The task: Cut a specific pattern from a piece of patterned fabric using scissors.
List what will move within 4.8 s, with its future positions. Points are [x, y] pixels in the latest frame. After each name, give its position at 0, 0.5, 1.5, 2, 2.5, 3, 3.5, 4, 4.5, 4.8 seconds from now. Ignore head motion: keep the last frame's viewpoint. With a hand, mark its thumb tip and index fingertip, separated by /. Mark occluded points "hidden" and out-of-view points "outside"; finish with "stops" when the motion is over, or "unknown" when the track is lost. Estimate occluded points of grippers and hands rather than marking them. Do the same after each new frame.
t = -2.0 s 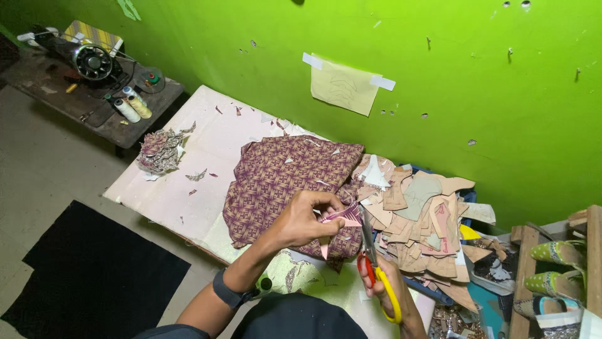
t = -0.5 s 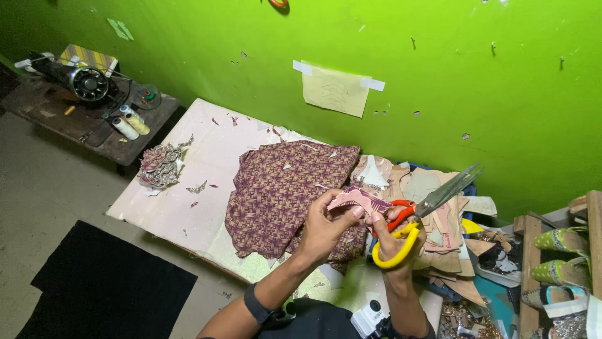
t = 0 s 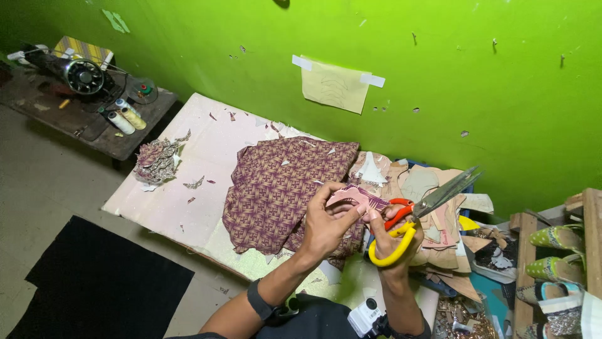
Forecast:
scissors with red and yellow handles: [412, 213] [390, 234] [367, 248] [366, 247] [368, 250] [369, 250] [370, 247] [390, 232] [406, 219] [402, 220]
small pink pattern template: [354, 197] [332, 184] [340, 192] [338, 191] [338, 191] [339, 192] [344, 196] [346, 204] [356, 205] [356, 206]
small purple patterned fabric piece: [366, 196] [345, 182] [351, 188] [349, 187] [349, 186] [350, 187] [351, 189] [350, 199] [360, 199] [358, 199]
left hand: [361, 207]/[351, 192] [342, 194]/[331, 178] [349, 204]/[340, 190] [347, 203]/[338, 189] [349, 204]/[340, 190] [350, 207]/[342, 191] [355, 210]/[348, 194] [353, 222]/[347, 204] [354, 223]/[354, 205] [357, 214]/[355, 200]
right hand: [373, 212]/[387, 213] [377, 247]/[375, 242] [361, 261]/[356, 249] [359, 261]/[357, 251] [363, 264]/[362, 259] [359, 265]/[364, 258] [366, 264]/[360, 255] [363, 239]/[372, 234] [367, 222]/[380, 220] [365, 220]/[380, 219]

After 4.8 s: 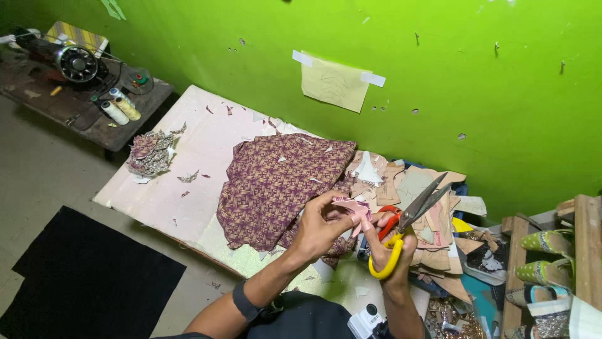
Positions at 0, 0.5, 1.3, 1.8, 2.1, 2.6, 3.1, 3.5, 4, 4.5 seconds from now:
scissors with red and yellow handles: [402, 225] [369, 247] [364, 249] [365, 250] [364, 248] [362, 244] [376, 235] [396, 227] [397, 231] [368, 257]
small pink pattern template: [357, 209] [346, 197] [346, 199] [344, 198] [348, 202] [352, 203] [351, 208] [357, 223] [353, 230] [346, 219]
small purple patterned fabric piece: [358, 202] [342, 190] [342, 192] [337, 190] [340, 194] [348, 195] [349, 202] [355, 216] [349, 218] [345, 207]
left hand: [357, 217]/[356, 203] [346, 205]/[345, 194] [347, 206]/[344, 194] [345, 208]/[344, 197] [350, 213]/[348, 200] [353, 210]/[352, 199] [351, 217]/[352, 205] [354, 230]/[356, 221] [353, 221]/[350, 219] [343, 209]/[340, 209]
right hand: [365, 224]/[379, 223] [367, 259]/[356, 251] [362, 259]/[352, 255] [362, 264]/[360, 264] [359, 258]/[357, 253] [362, 258]/[350, 250] [358, 240]/[361, 242] [363, 230]/[374, 230] [362, 235]/[375, 233] [367, 269]/[358, 264]

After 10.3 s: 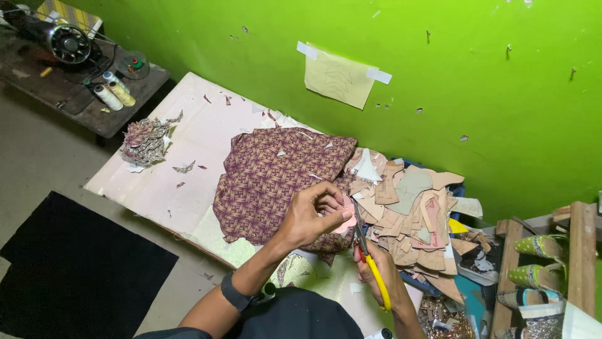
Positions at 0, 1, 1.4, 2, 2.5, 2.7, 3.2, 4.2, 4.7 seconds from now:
scissors with red and yellow handles: [365, 252] [364, 248] [364, 246] [364, 246] [370, 240] [361, 240] [318, 267] [283, 285] [283, 285]
small pink pattern template: [347, 217] [348, 216] [349, 216] [351, 218] [347, 217] [329, 210] [297, 225] outside [22, 336]
small purple patterned fabric piece: hidden hidden hidden hidden hidden hidden hidden outside [25, 322]
left hand: [347, 215]/[342, 203] [348, 216]/[342, 204] [351, 214]/[344, 203] [351, 219]/[344, 206] [345, 215]/[340, 205] [330, 210]/[329, 203] [297, 230]/[296, 220] outside [18, 325]/[30, 322]
right hand: [359, 264]/[358, 262] [363, 267]/[356, 257] [363, 268]/[352, 257] [365, 266]/[351, 254] [363, 253]/[357, 256] [348, 244]/[361, 247] [327, 281]/[331, 263] outside [27, 323]/[32, 317]

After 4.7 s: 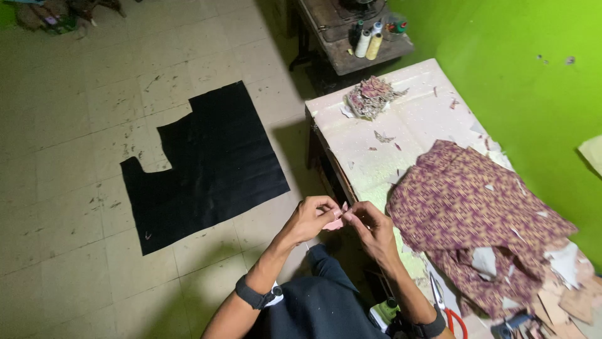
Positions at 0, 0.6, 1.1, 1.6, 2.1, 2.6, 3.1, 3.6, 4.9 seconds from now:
scissors with red and yellow handles: [442, 308] [442, 308] [442, 308] [442, 308] [442, 308] [442, 308] [442, 308] [442, 308] [458, 291]
small pink pattern template: [336, 220] [355, 154] [359, 116] [367, 99] [377, 101] [388, 103] [400, 105] [416, 176] [515, 240]
small purple patterned fabric piece: [342, 213] [360, 150] [363, 114] [363, 96] [374, 65] hidden hidden hidden hidden
left hand: [338, 212]/[339, 213] [359, 145]/[357, 149] [359, 114]/[360, 114] [358, 97]/[359, 94] [368, 62]/[372, 56] [405, 41]/[400, 49] [402, 95]/[405, 91] [417, 163]/[421, 159] [512, 229]/[511, 222]
right hand: [348, 216]/[350, 213] [368, 152]/[367, 150] [366, 114]/[367, 113] [375, 96]/[374, 99] [386, 90]/[391, 98] [403, 99]/[398, 100] [411, 110]/[411, 112] [422, 190]/[428, 191] [482, 317]/[488, 308]

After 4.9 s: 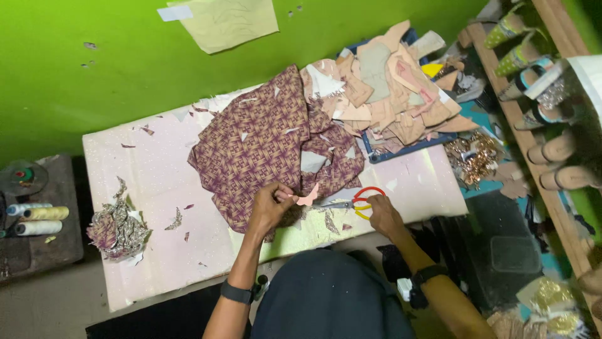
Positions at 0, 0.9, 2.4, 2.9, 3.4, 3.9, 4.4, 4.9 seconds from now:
scissors with red and yellow handles: [354, 203] [382, 177] [366, 155] [362, 150] [333, 127] [335, 111] [310, 100] [330, 104]
small pink pattern template: [307, 198] [306, 172] [350, 182] [348, 181] [323, 167] [308, 144] [278, 137] [296, 143]
large purple patterned fabric: [271, 151] [271, 151] [272, 140] [274, 142] [264, 147] stops
left hand: [295, 198]/[289, 194] [293, 177]/[288, 176] [260, 163]/[238, 157] [228, 177]/[219, 166] [294, 175]/[287, 158] [223, 158]/[203, 141] [298, 189]/[301, 176] [247, 157]/[269, 143]
right hand: [376, 209]/[369, 201] [379, 185]/[383, 172] [361, 175]/[360, 165] [358, 172]/[354, 163] [325, 158]/[329, 150] [318, 136]/[323, 127] [287, 129]/[297, 120] [306, 134]/[313, 125]

